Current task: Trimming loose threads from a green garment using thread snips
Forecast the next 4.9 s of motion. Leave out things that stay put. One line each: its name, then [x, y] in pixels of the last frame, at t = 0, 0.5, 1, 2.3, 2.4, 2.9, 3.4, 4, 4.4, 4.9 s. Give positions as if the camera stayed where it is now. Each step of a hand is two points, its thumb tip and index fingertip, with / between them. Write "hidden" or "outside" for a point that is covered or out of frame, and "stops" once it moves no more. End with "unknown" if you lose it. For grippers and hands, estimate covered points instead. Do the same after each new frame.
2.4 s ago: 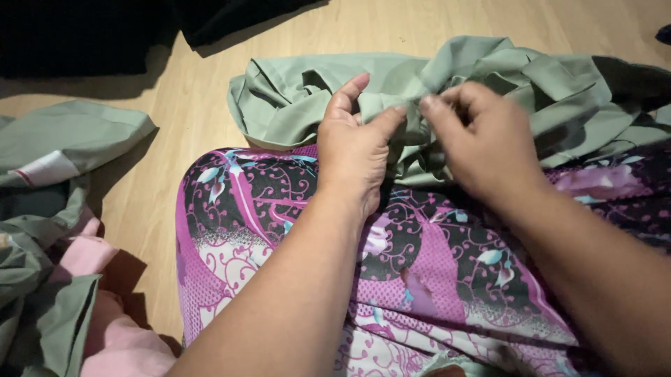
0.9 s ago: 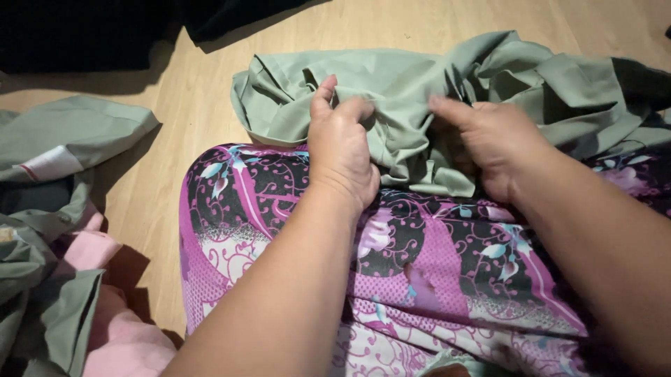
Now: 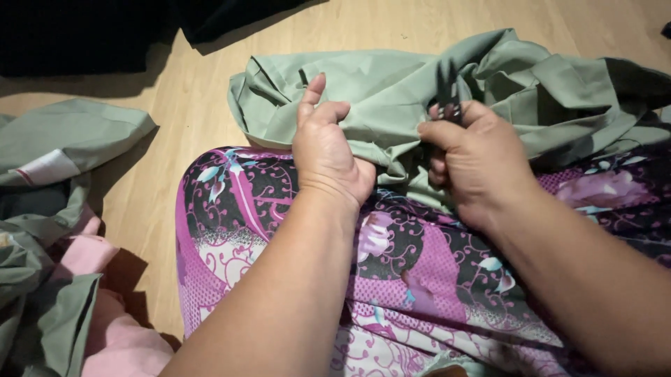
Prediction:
green shirt with red-white patch: [430, 99] [427, 95] [436, 103] [446, 95] [448, 97] [453, 96] [450, 96] [454, 99] [452, 98] [445, 100]
black thread snips: [448, 92] [444, 79] [529, 84] [502, 101] [500, 101] [464, 104] [448, 123] [461, 121] [535, 80] [560, 85]
left hand: [347, 107]/[322, 75] [353, 111]/[339, 78] [350, 111]/[337, 77] [457, 134]/[442, 141] [456, 126]/[441, 147] [410, 104]/[406, 116] [421, 108]/[414, 115] [417, 112]/[416, 118] [423, 116]/[415, 131] [355, 106]/[336, 89]
right hand: [416, 126]/[437, 117] [409, 102]/[411, 101] [497, 90]/[490, 100] [464, 119]/[482, 117] [466, 120]/[478, 119] [475, 118]/[468, 122] [450, 141]/[459, 119] [465, 132]/[469, 125] [491, 83]/[505, 86] [521, 123]/[531, 105]

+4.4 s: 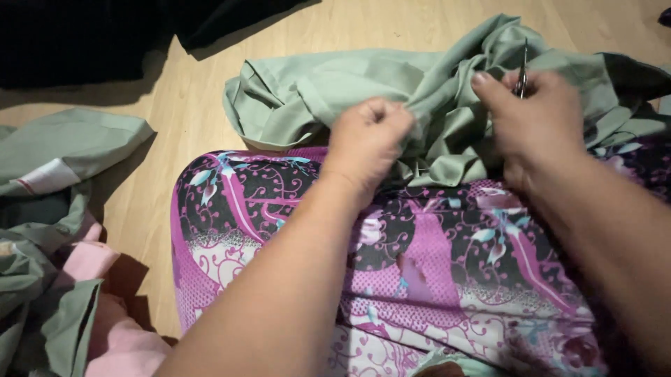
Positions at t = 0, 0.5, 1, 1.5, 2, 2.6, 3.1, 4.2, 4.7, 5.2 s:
green shirt with red-white patch: [440, 96] [434, 99] [447, 101] [450, 107] [449, 103] [443, 107] [440, 103] [420, 91] [429, 100] [430, 102]
black thread snips: [522, 75] [548, 80] [492, 148] [483, 162] [492, 148] [493, 142] [521, 121] [621, 74] [536, 137] [579, 155]
left hand: [411, 116]/[404, 130] [345, 108]/[326, 92] [402, 92]/[410, 80] [442, 151]/[412, 150] [348, 97]/[344, 97] [382, 115]/[385, 121] [352, 91]/[338, 91] [453, 156]/[434, 124] [420, 111]/[401, 83] [364, 81]/[370, 82]
right hand: [478, 81]/[493, 83] [511, 118]/[520, 100] [514, 175]/[491, 139] [508, 186]/[497, 169] [512, 174]/[505, 145] [510, 169]/[505, 139] [523, 135]/[517, 121] [574, 77]/[599, 70] [516, 158]/[512, 137] [547, 160]/[544, 153]

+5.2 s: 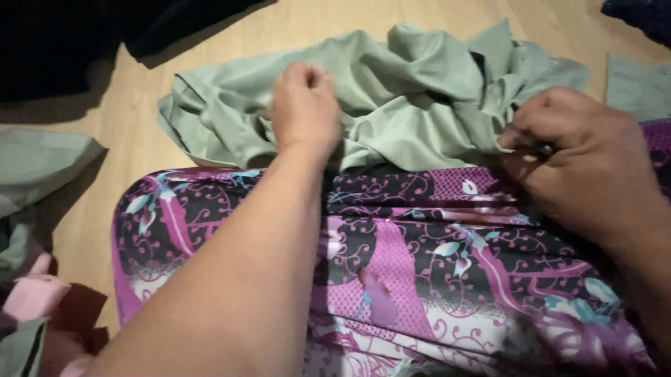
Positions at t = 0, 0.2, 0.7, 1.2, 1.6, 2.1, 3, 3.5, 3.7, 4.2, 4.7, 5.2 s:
green shirt with red-white patch: [388, 96] [391, 97] [379, 89] [368, 80] [366, 84] [379, 88] [367, 92] [362, 95] [360, 97] [368, 93] [364, 86] [357, 89]
black thread snips: [535, 145] [521, 156] [540, 121] [553, 85] [503, 111] [464, 181] [526, 114] [593, 53] [626, 62] [583, 80] [543, 97] [482, 113]
left hand: [321, 78]/[327, 78] [420, 104]/[422, 46] [340, 88]/[347, 95] [256, 55]/[271, 66] [258, 60]/[276, 67] [361, 84]/[362, 104] [290, 45]/[313, 53] [277, 63]/[288, 68] [303, 56]/[266, 32] [351, 119]/[350, 88] [414, 128]/[388, 97] [388, 140]/[400, 119]
right hand: [505, 151]/[502, 144] [489, 158]/[490, 162] [546, 136]/[521, 121] [557, 101]/[547, 94] [498, 116]/[487, 99] [443, 172]/[447, 162] [489, 105]/[489, 91] [521, 58]/[533, 74] [558, 52]/[588, 68] [598, 50]/[603, 72] [496, 101]/[537, 42] [454, 125]/[453, 103]

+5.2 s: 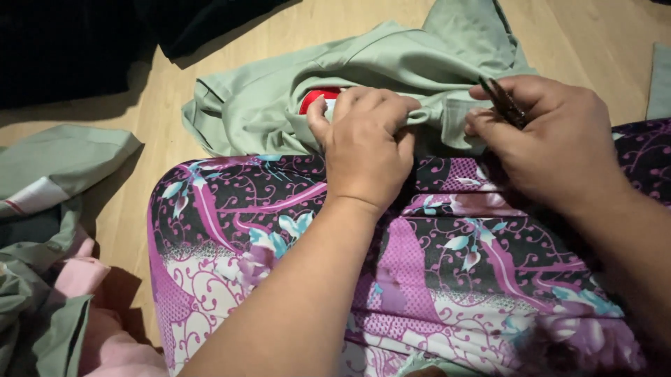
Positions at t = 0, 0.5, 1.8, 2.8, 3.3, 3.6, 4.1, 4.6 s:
green shirt with red-white patch: [377, 84] [377, 87] [381, 89] [383, 89] [380, 92] [374, 95] stops
black thread snips: [505, 105] [538, 74] [577, 52] [568, 54] [567, 55] [526, 101] [491, 89] [513, 88]
left hand: [407, 134]/[420, 113] [411, 133]/[414, 116] [330, 114]/[329, 90] [466, 113]/[465, 116] [476, 151]/[448, 124] [456, 133]/[442, 123] [450, 131]/[446, 128] [452, 137]/[452, 129]
right hand: [475, 118]/[475, 96] [505, 110]/[499, 94] [516, 73]/[539, 83] [522, 69]/[531, 73] [522, 68]/[536, 77] [501, 100]/[505, 80] [458, 120]/[460, 106] [455, 120]/[472, 107]

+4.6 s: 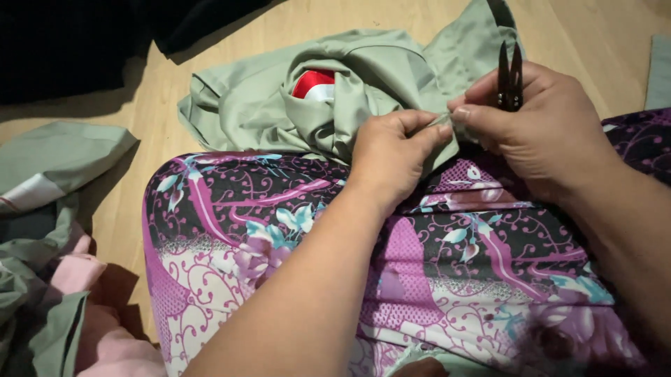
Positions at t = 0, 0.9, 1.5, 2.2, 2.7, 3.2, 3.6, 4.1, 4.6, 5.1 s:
black thread snips: [510, 80] [531, 75] [510, 89] [453, 92] [438, 108] [434, 108] [469, 92] [523, 66] [528, 57] [513, 65]
left hand: [449, 131]/[448, 123] [429, 119]/[427, 106] [447, 139]/[446, 124] [417, 114]/[415, 101] [419, 118]/[418, 107] [425, 121]/[422, 113] [426, 122]/[424, 109] [376, 121]/[368, 119] [428, 108]/[400, 133] [420, 103]/[407, 125]
right hand: [451, 113]/[469, 100] [462, 100]/[481, 60] [459, 109]/[488, 103] [454, 111]/[459, 101] [445, 118]/[459, 144] [444, 116]/[476, 154] [491, 66]/[476, 112] [469, 94]/[474, 81] [484, 79]/[488, 100] [476, 83]/[480, 105]

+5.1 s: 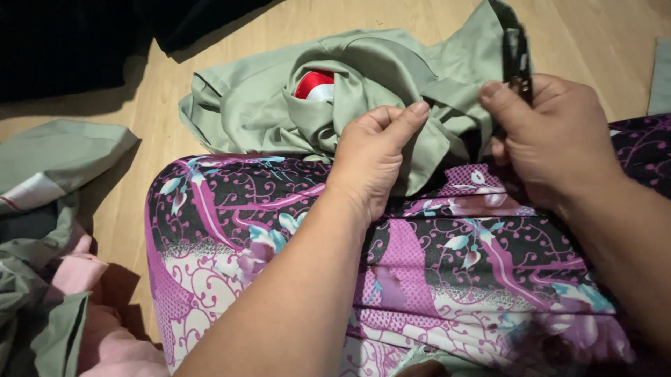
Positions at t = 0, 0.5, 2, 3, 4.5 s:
green shirt with red-white patch: [372, 92] [375, 94] [376, 95] [386, 97] [384, 101]
black thread snips: [518, 68] [514, 73] [551, 58] [493, 91] [511, 93]
left hand: [424, 105]/[410, 127] [441, 122]/[422, 119] [407, 112]/[393, 141] [340, 89]/[339, 100] [470, 83]/[436, 105]
right hand: [481, 86]/[484, 108] [455, 112]/[470, 107] [514, 71]/[515, 81] [459, 145]/[454, 140] [453, 167]/[446, 144]

